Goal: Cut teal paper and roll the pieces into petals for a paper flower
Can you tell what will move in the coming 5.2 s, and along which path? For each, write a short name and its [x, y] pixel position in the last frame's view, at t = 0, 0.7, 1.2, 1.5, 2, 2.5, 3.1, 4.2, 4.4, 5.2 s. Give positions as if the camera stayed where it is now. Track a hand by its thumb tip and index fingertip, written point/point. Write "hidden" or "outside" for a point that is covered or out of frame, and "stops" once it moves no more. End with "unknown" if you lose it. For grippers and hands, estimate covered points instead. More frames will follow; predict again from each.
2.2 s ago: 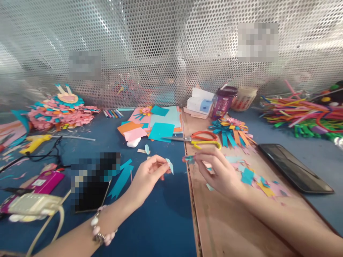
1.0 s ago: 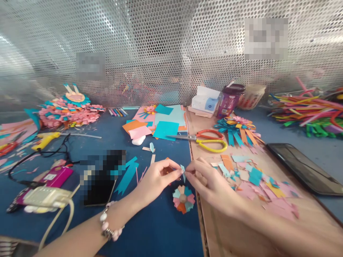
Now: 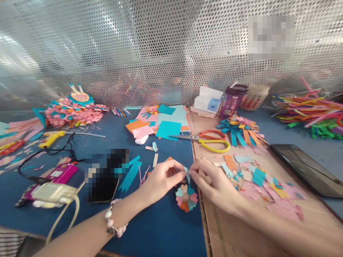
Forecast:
pale teal paper petal: [188, 175] [189, 177] [189, 178] [189, 180] [190, 183] [190, 183] [190, 184] [190, 182] [189, 182] [187, 176]
left hand: [187, 172]/[186, 174] [189, 176]/[187, 178] [189, 177]/[188, 179] [189, 178]/[188, 180] [188, 181]/[188, 182] [187, 180]/[188, 182] [188, 182]/[188, 183] [187, 178]/[188, 182] [186, 178]/[188, 183] [186, 174]/[188, 179]
right hand: [191, 172]/[192, 179] [192, 171]/[191, 178] [192, 171]/[191, 178] [192, 173]/[191, 179] [192, 176]/[193, 182] [192, 176]/[192, 182] [191, 177]/[193, 183] [192, 178]/[192, 182] stops

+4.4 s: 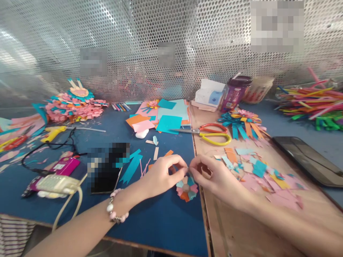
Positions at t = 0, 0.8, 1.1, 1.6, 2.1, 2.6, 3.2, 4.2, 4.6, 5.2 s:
pale teal paper petal: [189, 173] [187, 167] [187, 165] [187, 164] [185, 163] [190, 165] [189, 166] [189, 164] stops
left hand: [186, 169]/[188, 174] [186, 165]/[188, 170] [186, 164]/[189, 168] [186, 162]/[188, 168] [184, 160]/[187, 165] [188, 165]/[190, 170] [187, 165]/[188, 171] [187, 163]/[188, 166] stops
right hand: [191, 169]/[192, 173] [193, 171]/[190, 169] [195, 171]/[190, 167] [196, 175]/[191, 173] [192, 174]/[188, 167] [192, 163]/[196, 170] [193, 165]/[196, 174] [191, 165]/[193, 172] [193, 165]/[191, 160] [195, 166]/[192, 164]

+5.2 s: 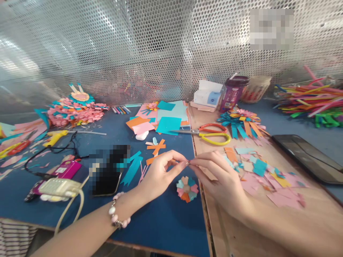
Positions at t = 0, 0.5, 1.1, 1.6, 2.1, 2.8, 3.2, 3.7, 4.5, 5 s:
pale teal paper petal: [189, 162] [189, 161] [191, 164] [191, 166] [190, 167] [190, 168] [190, 169] [188, 163] [179, 155] [176, 152]
left hand: [187, 162]/[188, 164] [185, 162]/[187, 161] [191, 167]/[191, 168] [190, 169]/[191, 169] [189, 168]/[189, 170] [188, 170]/[190, 172] [190, 170]/[191, 172] [185, 166]/[186, 167] [181, 156]/[182, 159] [173, 149]/[175, 149]
right hand: [194, 166]/[191, 165] [195, 164]/[191, 164] [195, 165]/[193, 167] [196, 164]/[193, 169] [196, 166]/[193, 165] [195, 166]/[193, 168] [195, 168]/[193, 171] [162, 230]/[161, 228] [185, 149]/[177, 139] [181, 145]/[177, 143]

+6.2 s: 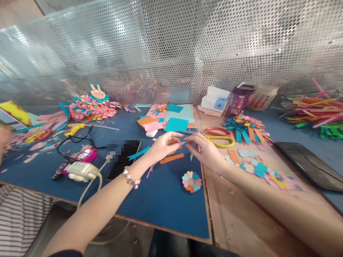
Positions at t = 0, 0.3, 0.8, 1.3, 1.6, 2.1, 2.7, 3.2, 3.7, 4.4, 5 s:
left hand: [181, 145]/[183, 137] [183, 146]/[185, 142] [185, 145]/[185, 147] [186, 146]/[186, 147] [186, 146]/[187, 147] [187, 147]/[186, 148] [187, 150]/[185, 150] [185, 151]/[186, 150] [185, 151]/[187, 149] [186, 150]/[187, 150] [186, 151]/[186, 154]
right hand: [188, 145]/[184, 142] [188, 146]/[186, 149] [190, 146]/[186, 142] [191, 148]/[186, 144] [191, 148]/[187, 145] [191, 150]/[187, 148] [189, 150]/[188, 150] [191, 150]/[187, 150] [191, 150]/[188, 150] [190, 150]/[189, 151] [191, 152]/[190, 153]

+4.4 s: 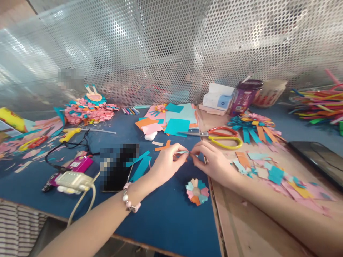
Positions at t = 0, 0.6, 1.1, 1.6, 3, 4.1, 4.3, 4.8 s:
left hand: [188, 154]/[190, 154] [188, 155]/[189, 159] [189, 155]/[189, 160] [188, 154]/[190, 158] [188, 156]/[190, 162] [186, 151]/[188, 157] [186, 150]/[188, 154] [189, 153]/[189, 158]
right hand: [194, 154]/[192, 156] [194, 157]/[193, 158] [193, 155]/[192, 159] [192, 155]/[191, 157] [192, 158]/[193, 160] [197, 165]/[191, 157] [196, 160]/[190, 152] [195, 158]/[190, 154]

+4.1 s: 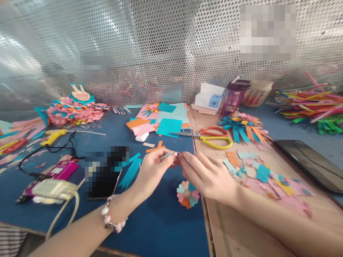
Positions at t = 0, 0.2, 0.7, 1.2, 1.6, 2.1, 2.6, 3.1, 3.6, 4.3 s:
pale teal paper petal: [170, 154] [169, 152] [172, 155] [171, 155] [170, 154] [173, 154] [174, 155] [177, 154] [179, 155] [181, 158]
right hand: [187, 167]/[181, 159] [186, 162]/[180, 153] [185, 160]/[180, 156] [186, 161]/[182, 157] [188, 165]/[182, 160] [186, 159]/[180, 156] [181, 154]/[181, 161] [182, 155]/[179, 158] [183, 156]/[181, 161] [184, 161]/[185, 163]

